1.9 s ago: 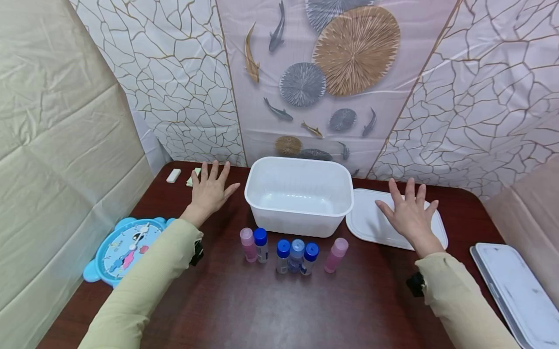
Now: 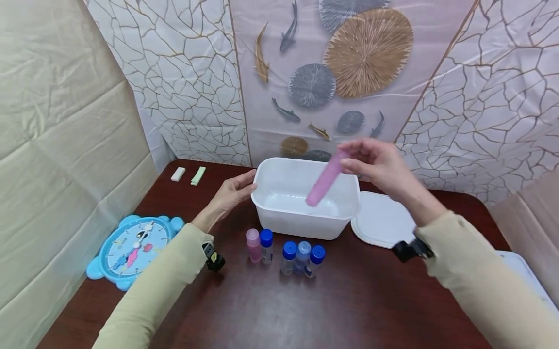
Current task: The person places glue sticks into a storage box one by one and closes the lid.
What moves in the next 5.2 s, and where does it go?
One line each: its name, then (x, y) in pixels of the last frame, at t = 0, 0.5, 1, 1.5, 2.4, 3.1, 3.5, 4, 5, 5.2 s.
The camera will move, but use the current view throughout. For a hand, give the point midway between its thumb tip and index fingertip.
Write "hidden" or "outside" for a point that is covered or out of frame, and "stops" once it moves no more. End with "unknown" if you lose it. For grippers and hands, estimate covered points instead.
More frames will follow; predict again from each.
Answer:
pink glue stick: (327, 178) (286, 179) (277, 187) (274, 188) (274, 183) stops
clear glue stick with dark blue cap: (314, 262) (314, 262) (314, 262) (314, 262) (315, 262) (315, 183) (279, 196) (274, 201) stops
right hand: (343, 160) (293, 166) (284, 174) (281, 173) (319, 251) (326, 168) (281, 186) (276, 193) (310, 247) (317, 241)

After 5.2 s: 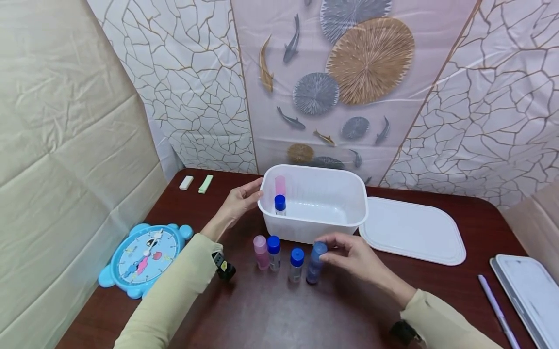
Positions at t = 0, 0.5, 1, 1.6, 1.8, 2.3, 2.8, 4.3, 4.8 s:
light blue glue stick: (316, 263) (331, 201) (307, 189) (301, 195) (301, 196) (302, 189) stops
clear glue stick with dark blue cap: (296, 265) (296, 265) (296, 265) (296, 265) (296, 265) (296, 265) (296, 266) (300, 204) (299, 207)
right hand: (323, 247) (344, 183) (314, 175) (308, 183) (310, 180) (308, 231) (301, 254) (305, 194) (305, 194)

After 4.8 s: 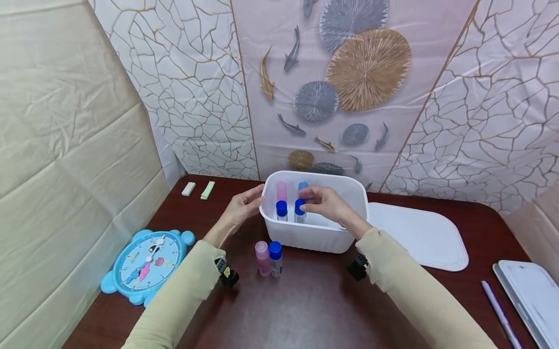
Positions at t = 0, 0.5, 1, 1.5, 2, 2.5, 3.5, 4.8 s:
clear glue stick with dark blue cap: (276, 259) (276, 259) (276, 259) (282, 260) (327, 193) (325, 200) (329, 196) (329, 196)
right hand: (306, 199) (290, 236) (280, 248) (288, 245) (342, 178) (333, 186) (330, 175) (268, 248)

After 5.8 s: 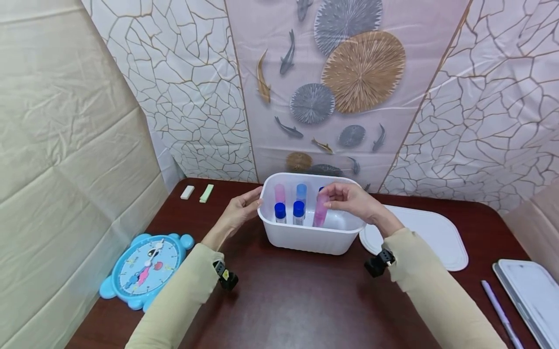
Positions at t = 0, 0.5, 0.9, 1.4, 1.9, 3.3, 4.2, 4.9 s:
white plastic box lid: (414, 237) (414, 237) (414, 237) (414, 237) (414, 237) (411, 235) (438, 206) (382, 186)
left hand: (268, 194) (269, 194) (269, 194) (269, 194) (269, 194) (270, 195) (265, 190) (322, 183)
right hand: (327, 201) (324, 214) (324, 214) (331, 204) (430, 182) (470, 236) (499, 205) (447, 170)

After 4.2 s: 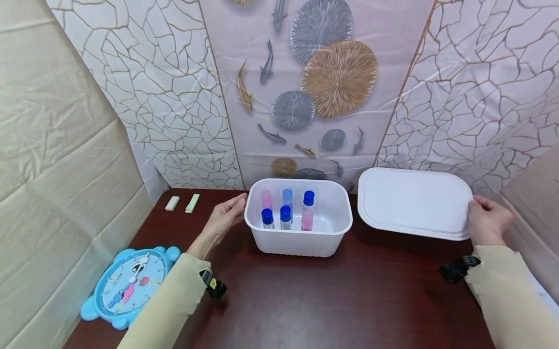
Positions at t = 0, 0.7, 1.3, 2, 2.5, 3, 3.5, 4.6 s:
white plastic box lid: (416, 203) (361, 186) (338, 177) (318, 178) (302, 187) (299, 199) (299, 203) (308, 218)
white plastic storage box: (298, 217) (298, 217) (298, 217) (298, 217) (298, 217) (298, 217) (298, 225) (307, 240)
left hand: (251, 195) (305, 186) (285, 186) (264, 175) (254, 182) (252, 194) (255, 201) (260, 213)
right hand: (470, 199) (421, 168) (405, 163) (388, 174) (363, 189) (356, 201) (354, 205) (366, 219)

